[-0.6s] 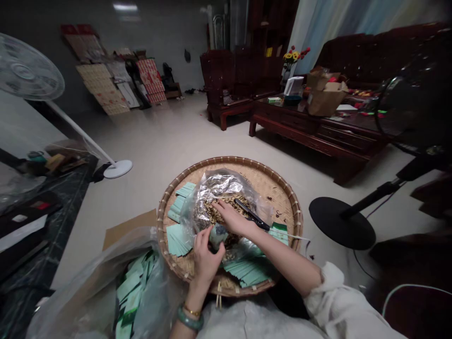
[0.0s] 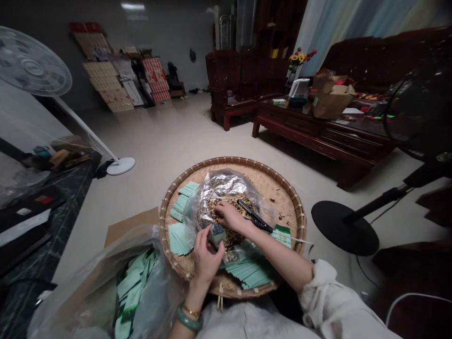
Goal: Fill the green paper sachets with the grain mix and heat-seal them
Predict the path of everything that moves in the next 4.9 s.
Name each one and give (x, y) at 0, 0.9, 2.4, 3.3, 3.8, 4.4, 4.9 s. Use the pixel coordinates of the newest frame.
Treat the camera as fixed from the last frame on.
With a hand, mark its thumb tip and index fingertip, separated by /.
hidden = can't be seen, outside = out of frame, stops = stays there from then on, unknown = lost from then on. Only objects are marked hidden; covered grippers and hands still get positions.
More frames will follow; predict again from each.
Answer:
green paper sachet: (217, 235) (225, 221) (225, 223) (225, 225) (227, 221) (229, 230) (230, 233)
left hand: (218, 240)/(211, 225) (227, 225)/(220, 210) (227, 227)/(221, 212) (229, 228)/(221, 213) (230, 232)/(226, 220) (228, 226)/(230, 225) (239, 239)/(236, 234)
right hand: (220, 221)/(213, 215) (229, 207)/(227, 199) (234, 206)/(222, 199) (224, 218)/(225, 219) (232, 212)/(233, 219) (230, 221)/(230, 211) (232, 219)/(239, 229)

